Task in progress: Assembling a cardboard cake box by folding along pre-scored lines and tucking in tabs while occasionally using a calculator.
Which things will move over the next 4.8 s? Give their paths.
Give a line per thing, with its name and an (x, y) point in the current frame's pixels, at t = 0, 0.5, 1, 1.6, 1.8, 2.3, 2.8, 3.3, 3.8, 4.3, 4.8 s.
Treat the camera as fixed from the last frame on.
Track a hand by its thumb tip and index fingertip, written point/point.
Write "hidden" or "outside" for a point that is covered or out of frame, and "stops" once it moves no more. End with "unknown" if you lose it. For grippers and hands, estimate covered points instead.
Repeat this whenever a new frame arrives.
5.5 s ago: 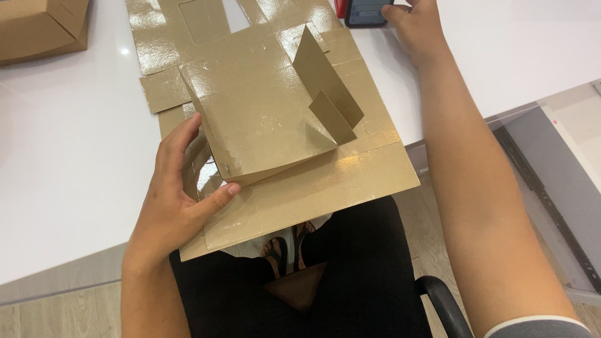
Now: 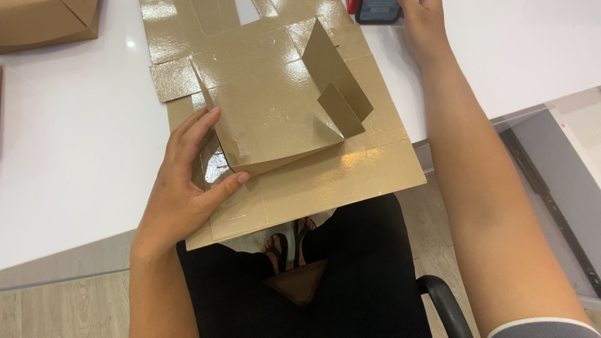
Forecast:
partly folded gold cardboard cake box: (259, 81) (259, 80) (257, 75) (238, 90) (249, 163) (274, 187) (270, 165) (245, 161) (226, 193) (239, 201) (242, 204)
left hand: (244, 175)/(217, 111) (244, 175)/(218, 111) (236, 168)/(208, 109) (240, 188)/(224, 144) (259, 277)/(252, 253) (252, 306)/(246, 281) (267, 293)/(231, 232) (292, 305)/(287, 286) (342, 271)/(327, 237) (328, 306)/(323, 271) (333, 307)/(321, 268)

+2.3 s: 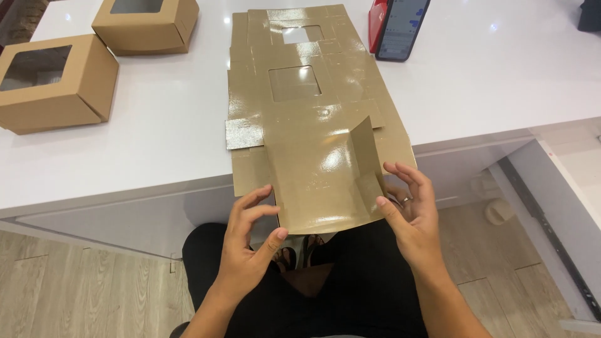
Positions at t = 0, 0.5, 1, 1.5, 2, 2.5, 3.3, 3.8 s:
partly folded gold cardboard cake box: (308, 146) (305, 138) (285, 137) (268, 158) (280, 157) (283, 158) (282, 157) (277, 168)
left hand: (282, 229)/(279, 212) (291, 231)/(268, 186) (314, 220)/(313, 200) (351, 223)/(341, 203) (338, 238)/(337, 216) (341, 246)/(335, 218) (347, 246)/(347, 224) (324, 240)/(333, 223)
right hand: (381, 199)/(396, 167) (373, 205)/(387, 168) (355, 210)/(369, 167) (358, 212)/(369, 176) (355, 225)/(374, 187) (347, 231)/(362, 197) (348, 228)/(362, 194) (397, 224)/(398, 197)

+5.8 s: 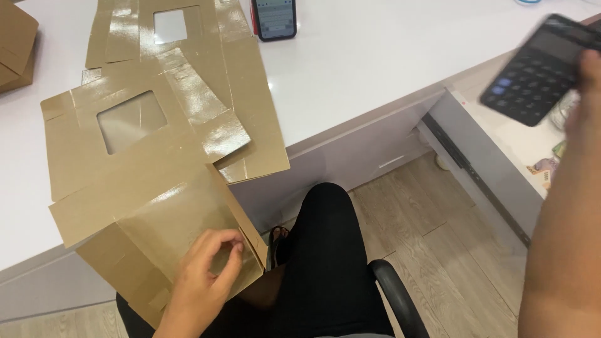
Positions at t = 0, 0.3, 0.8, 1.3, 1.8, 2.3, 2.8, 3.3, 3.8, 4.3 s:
partly folded gold cardboard cake box: (161, 191) (163, 196) (159, 192) (154, 195) (152, 196) stops
black calculator: (539, 70) (357, 82) (329, 81) (330, 80) (331, 79) (330, 79) (323, 78) (333, 71) (334, 72) (327, 81)
left hand: (237, 250)/(246, 249) (238, 266)/(248, 262) (231, 264)/(243, 263) (226, 268)/(240, 265) stops
right hand: (549, 54)/(581, 31) (375, 56)/(378, 40) (339, 91)/(334, 81) (324, 120)/(323, 102) (337, 116)/(332, 99) (336, 103)/(351, 80) (311, 108)/(343, 64) (319, 106)/(360, 74) (319, 106)/(360, 75) (314, 108)/(347, 72)

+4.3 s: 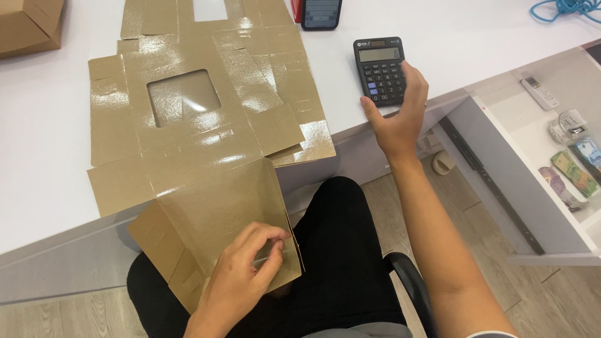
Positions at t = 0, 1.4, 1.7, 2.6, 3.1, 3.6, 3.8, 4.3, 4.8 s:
black calculator: (382, 71) (379, 75) (377, 75) (379, 76) (386, 88) (380, 99) stops
right hand: (365, 96)/(404, 64) (390, 95)/(401, 76) (377, 97)/(400, 76) (370, 108)/(402, 73) (373, 122)/(411, 91) (368, 147)/(402, 106) (365, 146)/(403, 109) stops

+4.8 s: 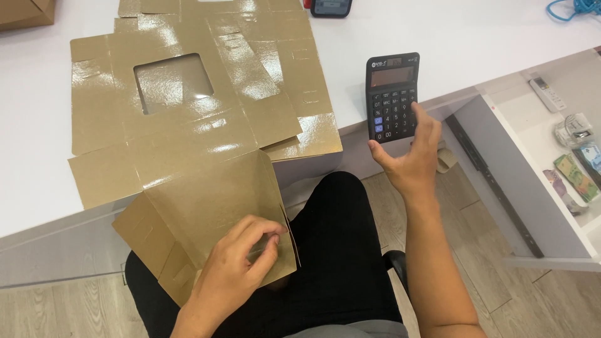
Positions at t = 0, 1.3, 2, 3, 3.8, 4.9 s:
right hand: (370, 142)/(412, 103) (380, 132)/(391, 115) (375, 138)/(408, 103) (373, 137)/(402, 112) (372, 137)/(400, 106) (377, 128)/(378, 117)

